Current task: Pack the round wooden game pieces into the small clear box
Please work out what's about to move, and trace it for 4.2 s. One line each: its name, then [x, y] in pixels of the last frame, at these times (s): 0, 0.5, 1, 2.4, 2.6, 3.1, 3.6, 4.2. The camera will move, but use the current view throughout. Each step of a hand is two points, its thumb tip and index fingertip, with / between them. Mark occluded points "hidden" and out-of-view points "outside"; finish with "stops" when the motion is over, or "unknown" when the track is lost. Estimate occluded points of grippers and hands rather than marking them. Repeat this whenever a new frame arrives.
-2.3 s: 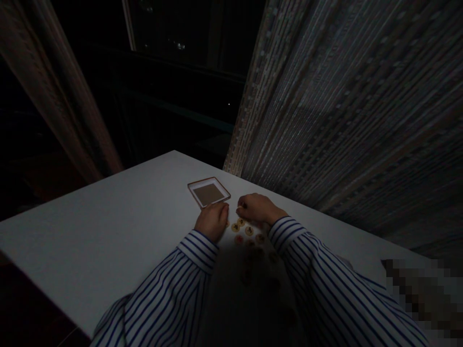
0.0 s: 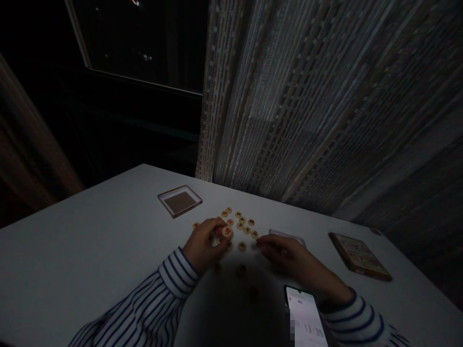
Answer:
round wooden game piece with red character: [227, 231] [233, 231] [260, 237] [307, 226] [301, 225] [299, 228] [299, 230] [309, 237]
left hand: [227, 235]/[227, 229] [237, 236]/[234, 229] [266, 244]/[261, 234] [315, 228]/[307, 225] [307, 225]/[300, 221] [303, 226]/[300, 225] [302, 229]/[297, 227] [294, 226]/[289, 223]
right hand: [263, 250]/[255, 244] [281, 261]/[271, 255] [295, 256]/[283, 249] [317, 234]/[307, 225] [309, 233]/[303, 223] [301, 232]/[295, 226] [301, 234]/[295, 227] [312, 240]/[305, 237]

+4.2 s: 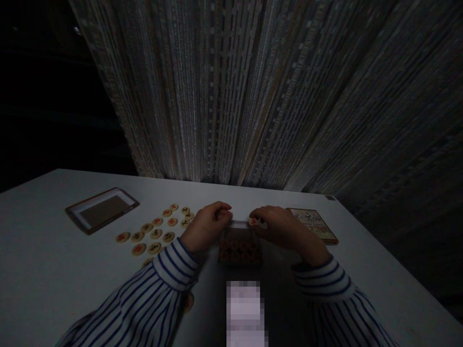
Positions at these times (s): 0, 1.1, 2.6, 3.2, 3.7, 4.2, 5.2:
round wooden game piece with red character: [253, 222] [252, 233] [250, 236] hidden hidden hidden [252, 237]
left hand: [233, 214]/[232, 210] [222, 230]/[226, 225] [220, 238]/[224, 235] stops
right hand: [255, 225]/[251, 222] [253, 234]/[251, 236] [256, 238]/[251, 240] [257, 238]/[251, 240] [257, 238]/[252, 241] [258, 237]/[251, 240] [259, 229]/[251, 228]

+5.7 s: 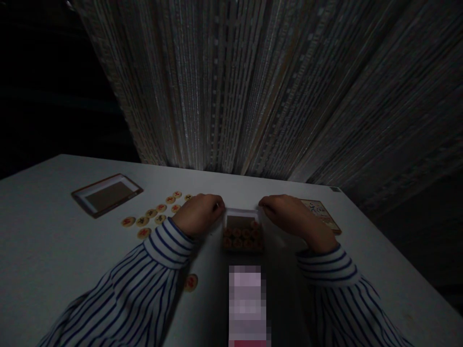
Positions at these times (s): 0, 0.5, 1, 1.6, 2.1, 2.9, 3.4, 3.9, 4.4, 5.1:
round wooden game piece with red character: [191, 281] [191, 281] [191, 281] [191, 281] [191, 281] [191, 281] [191, 281] [190, 283] [185, 278] [185, 260]
left hand: [221, 208]/[223, 211] [208, 187]/[207, 191] [193, 179]/[192, 184] [188, 177]/[187, 178] [193, 181]/[193, 182] [183, 289]/[196, 270] [184, 301]/[200, 276] [185, 292]/[201, 278] [188, 281]/[198, 262] [190, 266]/[194, 246]
right hand: [266, 208]/[261, 209] [273, 200]/[262, 193] [260, 194]/[247, 185] [243, 192]/[233, 185] [238, 198]/[231, 193] [239, 279]/[231, 272] [234, 292]/[226, 284] [233, 295]/[226, 289] stops

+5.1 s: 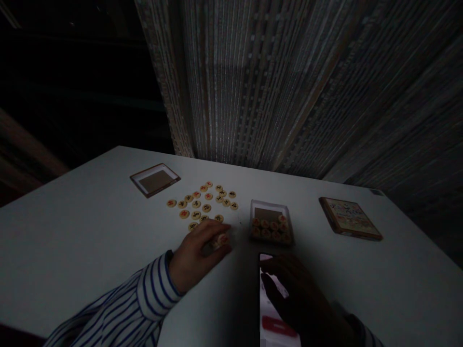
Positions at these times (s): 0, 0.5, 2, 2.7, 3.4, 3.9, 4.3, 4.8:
round wooden game piece with red character: [222, 240] [223, 240] [263, 216] [259, 214] [277, 205] [279, 213] [276, 214] [274, 214]
left hand: [228, 245]/[232, 228] [231, 244]/[230, 234] [264, 212]/[264, 205] [263, 213]/[262, 209] [254, 222]/[255, 211] [258, 237]/[263, 219] [259, 235]/[263, 224] [259, 234]/[264, 223]
right hand: [266, 277]/[258, 270] [267, 276]/[259, 272] [297, 237]/[287, 235] [260, 220]/[258, 215] [279, 210]/[275, 203] [282, 217]/[275, 212] [277, 215]/[273, 214] [275, 216]/[272, 217]

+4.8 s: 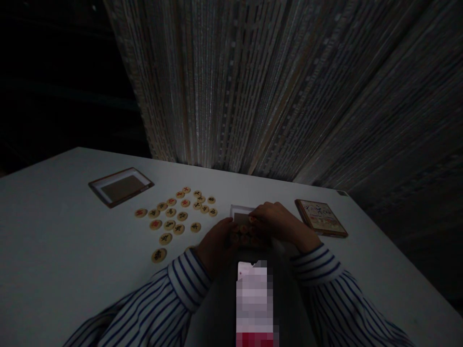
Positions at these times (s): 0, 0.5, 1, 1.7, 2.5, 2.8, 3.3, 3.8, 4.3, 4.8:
left hand: [237, 241]/[243, 228] [238, 240]/[243, 228] [236, 242]/[244, 229] [234, 240]/[240, 227] [237, 239]/[244, 230] [235, 240]/[239, 226] [231, 226]/[234, 224] [226, 220]/[228, 216] [226, 220]/[229, 216] [210, 199]/[208, 198]
right hand: [253, 221]/[252, 221] [253, 221]/[253, 223] [255, 221]/[251, 222] [259, 223]/[254, 225] [260, 222]/[252, 222] [265, 206]/[259, 203] [271, 200]/[266, 198] [272, 188]/[264, 181] [250, 189]/[242, 182] [241, 194]/[233, 189]

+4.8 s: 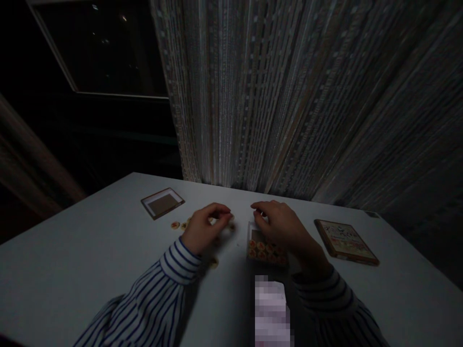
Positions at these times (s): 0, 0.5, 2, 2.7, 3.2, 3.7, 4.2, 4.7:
round wooden game piece with red character: [210, 206] [210, 206] [209, 200] [232, 205] [247, 206] [250, 207] [253, 204] [255, 205]
left hand: [231, 215]/[230, 214] [201, 201]/[203, 196] [209, 201]/[212, 190] [233, 207]/[236, 199] [250, 209]/[251, 199] [253, 209]/[253, 201] [252, 208]/[254, 199] [253, 205]/[255, 201]
right hand: [257, 212]/[250, 207] [244, 214]/[238, 211] [234, 215]/[230, 212] [249, 205]/[244, 202] [258, 203]/[252, 203] [259, 204]/[252, 201] [258, 204]/[253, 201] [260, 208]/[254, 201]

